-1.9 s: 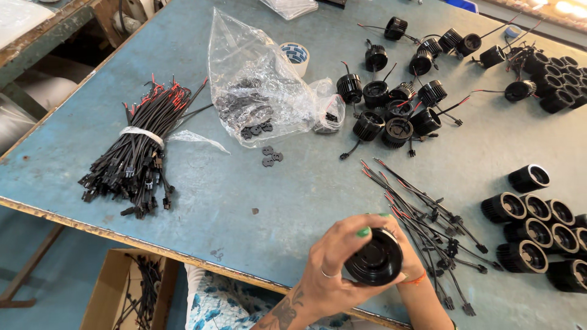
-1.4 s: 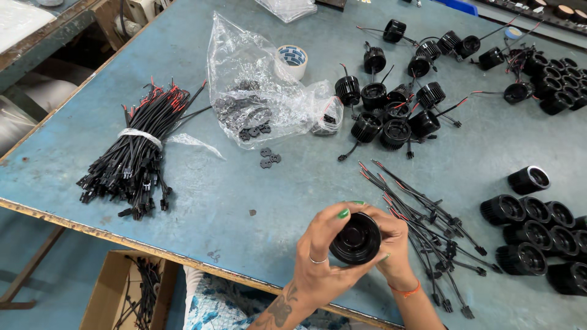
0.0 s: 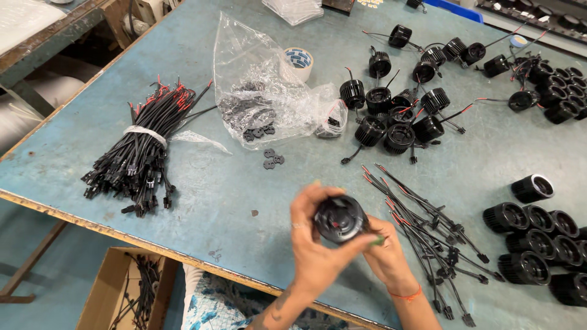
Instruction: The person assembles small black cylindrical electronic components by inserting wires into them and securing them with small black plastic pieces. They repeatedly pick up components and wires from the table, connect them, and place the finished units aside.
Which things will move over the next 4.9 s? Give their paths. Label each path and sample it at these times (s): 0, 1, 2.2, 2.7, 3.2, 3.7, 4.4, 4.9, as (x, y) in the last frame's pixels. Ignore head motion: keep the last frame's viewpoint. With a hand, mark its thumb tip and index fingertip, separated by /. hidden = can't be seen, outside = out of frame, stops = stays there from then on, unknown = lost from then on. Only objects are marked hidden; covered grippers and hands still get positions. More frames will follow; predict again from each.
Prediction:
black ribbed cylindrical housing: (339, 219) (298, 218) (341, 230) (335, 226) (330, 231) (333, 230) (305, 202) (316, 223)
black wire with connector: (369, 230) (325, 227) (337, 230) (361, 264) (359, 277) (346, 258) (322, 228) (332, 242)
left hand: (373, 238)/(322, 188) (299, 208)/(305, 190) (376, 253)/(338, 186) (346, 233)/(342, 193) (332, 238)/(339, 190) (329, 235)/(337, 191) (311, 212)/(313, 175) (325, 229)/(321, 188)
right hand: (359, 240)/(356, 221) (335, 229)/(336, 222) (360, 238)/(375, 229) (347, 232)/(343, 218) (335, 230)/(331, 220) (337, 230)/(336, 223) (338, 240)/(336, 236) (330, 235)/(332, 217)

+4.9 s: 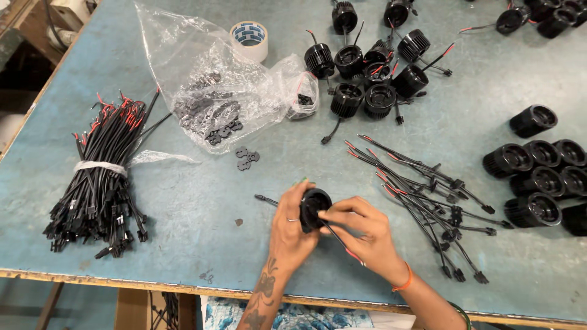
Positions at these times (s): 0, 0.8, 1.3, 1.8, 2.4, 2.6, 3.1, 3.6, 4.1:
black ribbed cylindrical housing: (315, 208) (409, 158) (396, 5) (350, 42) stops
black ribbed cylindrical housing: (506, 160) (506, 160) (506, 160) (506, 160) (506, 160) (506, 160) (514, 164) (514, 137) (317, 208)
black wire with connector: (332, 231) (403, 167) outside (360, 12) stops
black wire with connector: hidden hidden hidden hidden (393, 156) (408, 157) (413, 155) (420, 158) (460, 165)
left hand: (321, 222)/(305, 182) (321, 222)/(286, 185) (324, 213)/(311, 187) (324, 207)/(312, 184) (316, 214)/(311, 193) (339, 211)/(341, 196) (500, 182)/(529, 143) (523, 141)/(520, 113) (301, 193)/(327, 186)
right hand: (326, 230)/(324, 212) (438, 131)/(436, 133) outside outside (407, 164)/(405, 160) (423, 170)/(420, 161) (396, 188)/(398, 163) (413, 183)/(414, 173) (461, 173)/(457, 160)

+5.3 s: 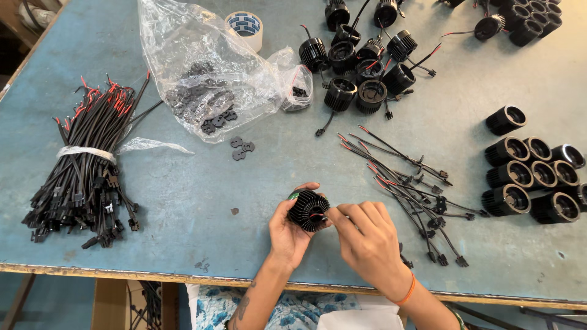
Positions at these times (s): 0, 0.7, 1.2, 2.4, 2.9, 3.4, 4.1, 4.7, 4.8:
black ribbed cylindrical housing: (309, 210) (311, 209) (309, 208) (311, 215) (346, 236) (344, 233) (305, 201) (313, 208) (316, 210)
black wire with connector: (328, 216) (327, 215) (323, 220) (360, 234) (386, 265) (369, 241) (350, 214) (358, 222) (357, 219)
left hand: (293, 199)/(314, 185) (293, 198)/(313, 184) (292, 198)/(312, 184) (336, 225)/(294, 188) (375, 252)/(339, 201) (376, 250)/(336, 193) (330, 207)/(280, 168) (339, 218)/(298, 175) (341, 219)/(300, 178)
right hand: (340, 223)/(330, 209) (339, 223)/(333, 210) (340, 232)/(327, 216) (344, 217)/(341, 208) (354, 223)/(346, 215) (355, 227)/(347, 217) (343, 214)/(338, 207) stops

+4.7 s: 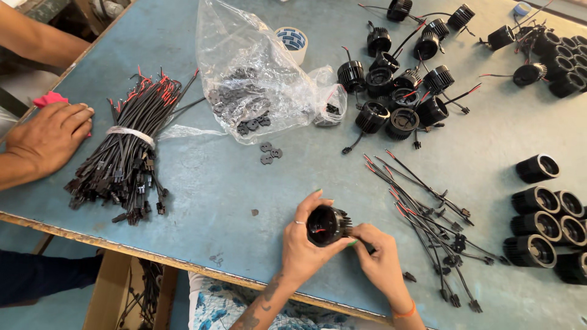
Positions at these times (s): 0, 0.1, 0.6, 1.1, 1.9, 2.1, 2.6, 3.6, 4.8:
black ribbed cylindrical housing: (327, 225) (330, 228) (310, 217) (314, 214) (312, 208) (315, 215) (333, 224) (343, 231) (331, 219)
black wire with connector: (369, 248) (369, 245) (338, 231) (343, 233) (343, 217) (348, 228) (363, 243) (374, 237) (355, 236)
left hand: (352, 241)/(318, 190) (353, 242)/(320, 194) (301, 211)/(311, 194) (310, 212)/(310, 191) (329, 217)/(300, 186) (337, 225)/(299, 191) (334, 237)/(328, 197) (343, 245)/(343, 212) (344, 233)/(323, 196)
right hand: (354, 241)/(350, 233) (354, 240)/(349, 230) (330, 226)/(332, 219) (332, 224)/(331, 218) (340, 219)/(341, 207) (357, 219)/(360, 205) (333, 240)/(330, 225) (346, 246)/(344, 240) (367, 240)/(367, 239)

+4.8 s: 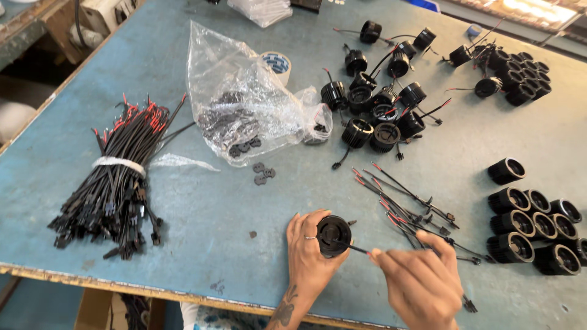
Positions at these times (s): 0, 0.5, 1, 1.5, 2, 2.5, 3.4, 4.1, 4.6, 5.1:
black ribbed cylindrical housing: (332, 235) (366, 99) (343, 76) stops
black ribbed cylindrical housing: (509, 201) (509, 201) (509, 201) (509, 201) (509, 201) (509, 201) (509, 201) (510, 202) (448, 180) (337, 214)
black wire with connector: (360, 249) (382, 59) (323, 65) stops
black wire with connector: hidden hidden hidden hidden hidden hidden (532, 203) outside (559, 197) (412, 224)
small clear bag of black parts: (315, 122) (315, 122) (315, 122) (311, 119) (282, 128) (289, 138) stops
left hand: (349, 247)/(326, 213) (338, 244)/(317, 207) (329, 204)/(324, 203) (342, 237)/(327, 215) (340, 241)/(329, 220) (334, 221)/(331, 216) (393, 211)/(393, 197) (488, 211)/(511, 199) (449, 178)/(441, 179) (325, 204)/(341, 195)
right hand: (377, 253)/(378, 252) (396, 44)/(394, 46) (348, 41)/(350, 34) (307, 120)/(302, 102) (277, 133)/(274, 109) (384, 180)/(389, 163) (536, 200)/(545, 194) outside (556, 210)/(567, 197) (396, 221)/(402, 215)

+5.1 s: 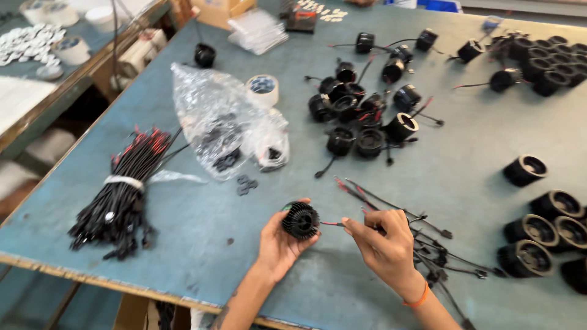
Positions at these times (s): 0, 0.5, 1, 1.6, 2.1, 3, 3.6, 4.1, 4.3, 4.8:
black ribbed cylindrical housing: (300, 221) (302, 234) (306, 237) (307, 237) (307, 238) (312, 239) (298, 232) (286, 223) (288, 224) (298, 232)
black wire with connector: (360, 227) (325, 239) (317, 237) (313, 242) (310, 243) (309, 242) (294, 230) (295, 221) (299, 219) (319, 225)
left hand: (286, 211)/(307, 201) (272, 224)/(295, 213) (268, 225)/(291, 214) (268, 227)/(291, 214) (270, 227)/(291, 214) (271, 228)/(293, 214) (263, 228)/(271, 207) (273, 225)/(247, 204) (282, 225)/(252, 200) (299, 239)/(263, 203)
right hand: (346, 225)/(344, 218) (311, 241)/(301, 232) (308, 242)/(294, 231) (306, 244)/(291, 234) (307, 249)/(288, 235) (308, 248)/(286, 232) (292, 232)/(289, 223) (298, 226)/(298, 216) (300, 224)/(299, 217) (305, 227)/(306, 225)

